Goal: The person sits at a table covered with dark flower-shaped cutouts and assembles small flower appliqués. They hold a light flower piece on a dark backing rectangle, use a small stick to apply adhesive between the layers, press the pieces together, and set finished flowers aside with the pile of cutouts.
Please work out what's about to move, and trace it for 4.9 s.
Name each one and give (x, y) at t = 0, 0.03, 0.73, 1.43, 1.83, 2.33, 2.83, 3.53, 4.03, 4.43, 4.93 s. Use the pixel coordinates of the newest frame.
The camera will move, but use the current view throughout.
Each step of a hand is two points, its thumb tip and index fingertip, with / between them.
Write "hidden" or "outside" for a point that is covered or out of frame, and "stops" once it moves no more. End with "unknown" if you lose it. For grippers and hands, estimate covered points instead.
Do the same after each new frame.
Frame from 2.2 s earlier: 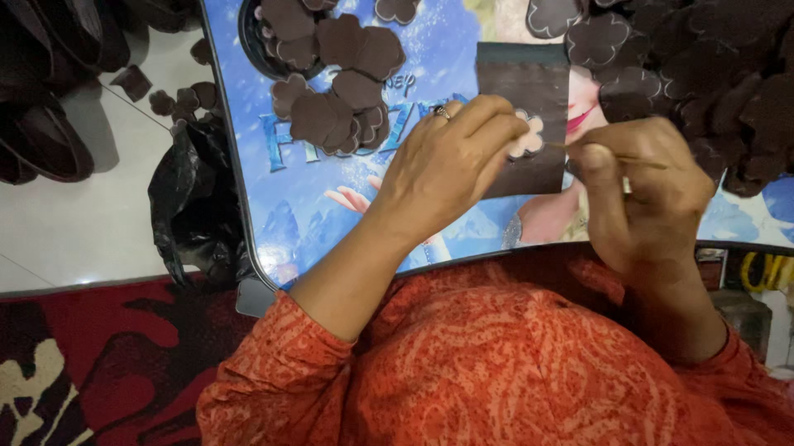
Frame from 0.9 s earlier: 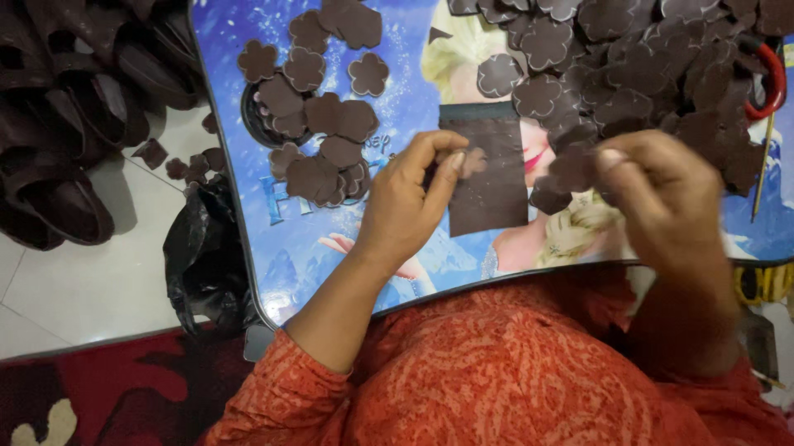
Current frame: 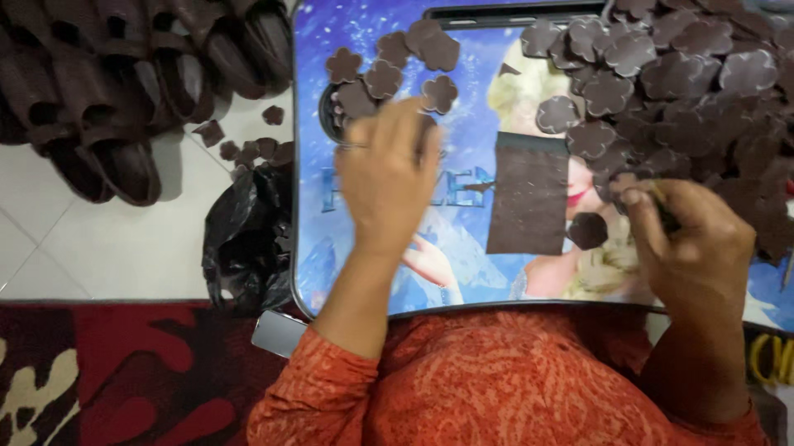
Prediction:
light pink flower template: (624, 186) (635, 185) (620, 193) (595, 194) (569, 199) (543, 205) (531, 210) stops
thin yellow stick: (658, 198) (666, 192) (654, 206) (623, 213) (611, 209) (598, 205) (573, 202) (558, 203) (597, 206) (582, 217) (580, 213)
left hand: (442, 137)/(421, 107) (425, 129)/(398, 95) (388, 118)/(382, 110) (522, 195)/(516, 185) (497, 221)/(492, 180) (521, 231)/(513, 194) (509, 231)/(512, 195) (507, 232)/(507, 201) (517, 221)/(503, 200) stops
right hand: (629, 192)/(638, 192) (640, 190)/(651, 193) (634, 201)/(640, 195) (609, 207)/(605, 185) (580, 208)/(593, 181) (561, 211)/(567, 187) (546, 209)/(547, 187) (547, 202)/(537, 184) (570, 206)/(572, 190) (556, 213)/(560, 199) (551, 210)/(554, 195)

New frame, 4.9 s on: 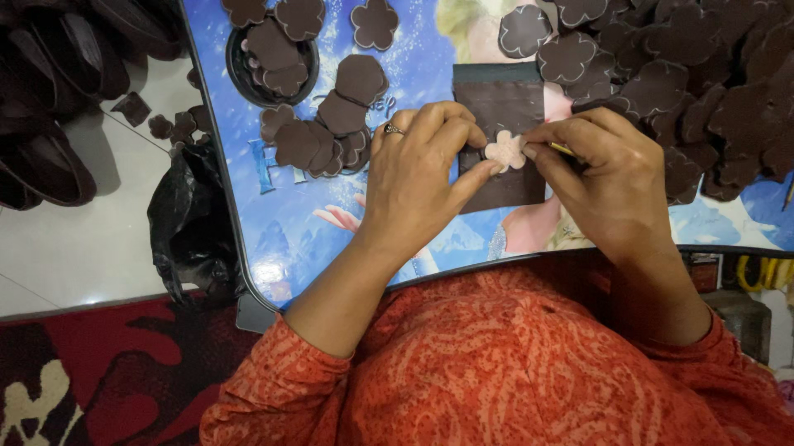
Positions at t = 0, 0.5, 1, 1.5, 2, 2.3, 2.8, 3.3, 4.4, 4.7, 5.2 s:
thin yellow stick: (561, 149) (561, 148) (562, 149) (560, 147) (560, 149) (560, 149) (581, 140) (589, 156) (549, 166) (555, 153) (562, 141)
left hand: (495, 170)/(476, 147) (489, 168)/(482, 144) (495, 174)/(479, 148) (488, 168)/(482, 149) (482, 157)/(481, 148) (478, 164)/(503, 143) (479, 166)/(508, 143) (490, 192)/(507, 146) (497, 199)/(499, 183) (499, 197)/(504, 164) (496, 197)/(507, 153)
right hand: (529, 149)/(530, 131) (529, 149)/(530, 131) (529, 146)/(530, 129) (530, 146)/(529, 131) (529, 148)/(531, 135) (527, 147)/(529, 133) (555, 143)/(558, 128) (560, 145)/(555, 148) (516, 162)/(519, 162) (520, 146)/(517, 149) (526, 129)/(529, 139)

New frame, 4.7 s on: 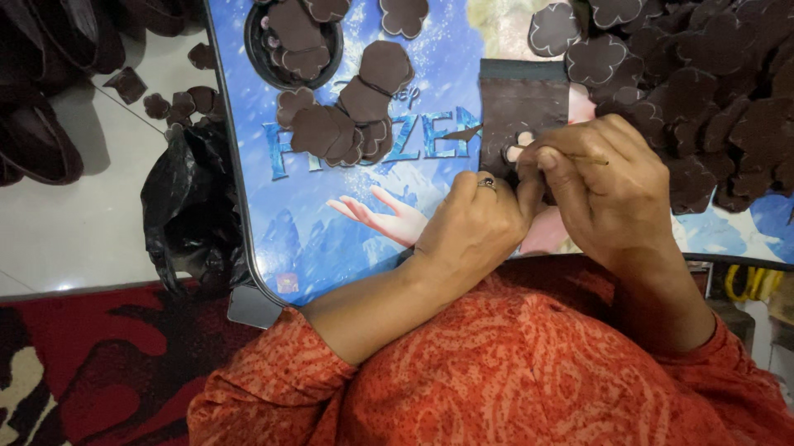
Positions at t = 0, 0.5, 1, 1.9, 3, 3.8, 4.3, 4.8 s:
thin yellow stick: (573, 156) (582, 145) (585, 141) (593, 146) (596, 160) (594, 171) (589, 172) (587, 173)
left hand: (509, 198)/(517, 165) (506, 197)/(520, 154) (508, 194)/(523, 150) (513, 195)/(523, 150) (511, 190)/(532, 138) (510, 178)/(537, 136) (507, 173)/(536, 136) (504, 172)/(516, 159)
right hand: (538, 147)/(534, 150) (546, 130)/(548, 140) (552, 126)/(552, 139) (567, 132)/(569, 147) (575, 147)/(576, 156) (568, 163)/(571, 172) (560, 167)/(562, 175) (556, 164)/(560, 172)

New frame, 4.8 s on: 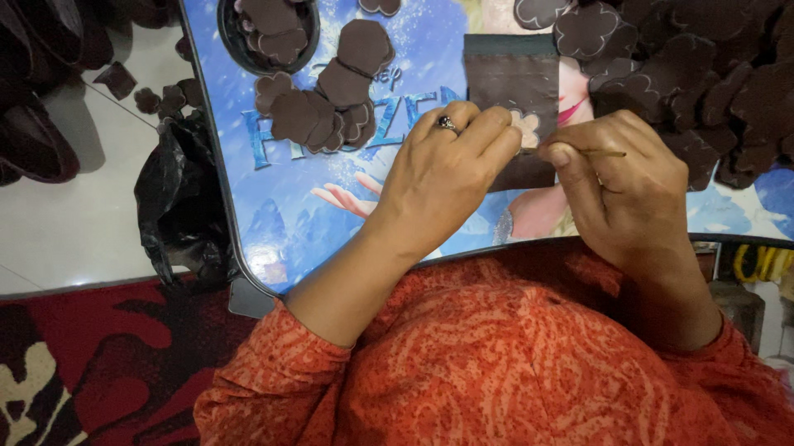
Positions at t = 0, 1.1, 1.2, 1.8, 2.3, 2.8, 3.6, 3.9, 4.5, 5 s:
light pink flower template: (521, 129) (519, 131) (519, 130) (518, 130) (518, 134) (492, 99) hidden hidden (518, 134) (517, 131)
thin yellow stick: (581, 151) (558, 145) (558, 145) (560, 150) (557, 136) (554, 124) outside (552, 154) (540, 137) (540, 138)
left hand: (496, 154)/(508, 140) (495, 138)/(509, 126) (494, 138)/(508, 126) (491, 138)/(508, 126) (517, 155)/(509, 111) (481, 108)/(469, 95) (497, 132)/(496, 121) (503, 145)/(501, 133) (453, 82)/(439, 53) (401, 66)/(357, 11)
right hand: (549, 143)/(553, 152) (529, 137)/(533, 140) (526, 137)/(530, 140) (529, 144)/(531, 145) (629, 118)/(609, 118) (532, 146)/(549, 113) (744, 88)/outside (559, 164)/(566, 132) (537, 141)/(544, 120) (536, 137)/(545, 118)

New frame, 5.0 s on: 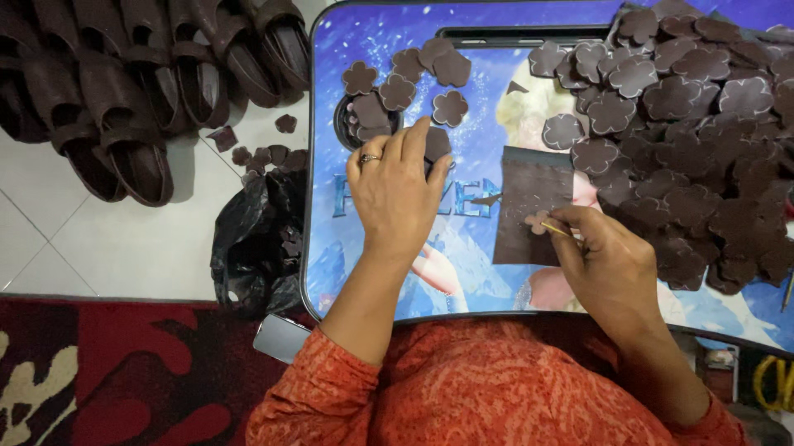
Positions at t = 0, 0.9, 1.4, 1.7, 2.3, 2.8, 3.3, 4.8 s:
light pink flower template: (538, 222) (534, 210) (567, 201) (583, 195) (544, 201) (540, 201) (530, 205) (543, 208)
thin yellow stick: (557, 230) (526, 230) (541, 226) (552, 223) (572, 217) (579, 216) (566, 203) (574, 215)
dark brown flower cutout: (434, 144) (527, 200) (532, 215) (528, 211) (529, 213) (527, 211) (524, 210) (537, 207)
left hand: (450, 160)/(424, 119) (519, 212)/(528, 164) (523, 225)/(534, 162) (516, 216)/(511, 181) (510, 222)/(508, 190) (514, 222)/(508, 189) (514, 223)/(511, 192) (507, 212)/(519, 190)
right hand: (553, 229)/(562, 214) (534, 217)/(544, 205) (584, 207)/(586, 201) (594, 204)/(598, 188) (567, 205)/(569, 194) (563, 206)/(568, 196) (549, 203)/(559, 189) (557, 226)/(564, 188)

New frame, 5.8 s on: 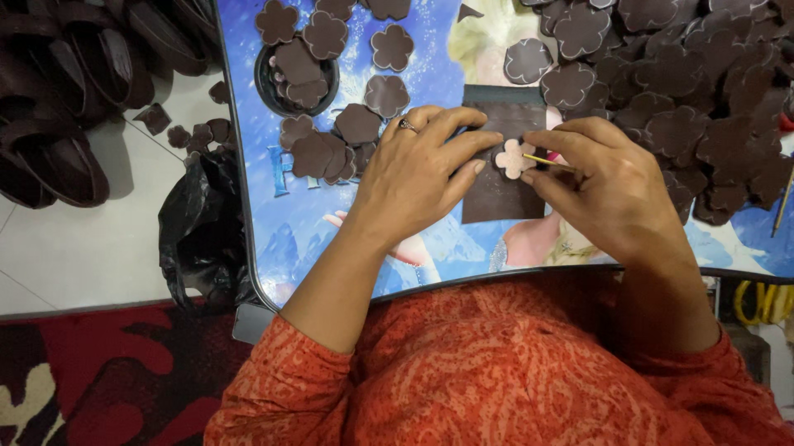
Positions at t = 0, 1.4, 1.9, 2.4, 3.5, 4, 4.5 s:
thin yellow stick: (546, 161) (548, 164) (546, 164) (543, 164) (543, 170) (636, 138) (569, 144)
left hand: (475, 165)/(491, 138) (500, 173)/(488, 152) (502, 177)/(495, 140) (500, 180)/(498, 137) (514, 194)/(514, 143) (519, 209)/(514, 161) (519, 202)/(500, 182)
right hand: (526, 175)/(531, 137) (527, 176)/(535, 140) (528, 177)/(533, 135) (529, 176)/(533, 138) (536, 173)/(535, 132) (626, 118)/(589, 140) (528, 139)/(521, 142)

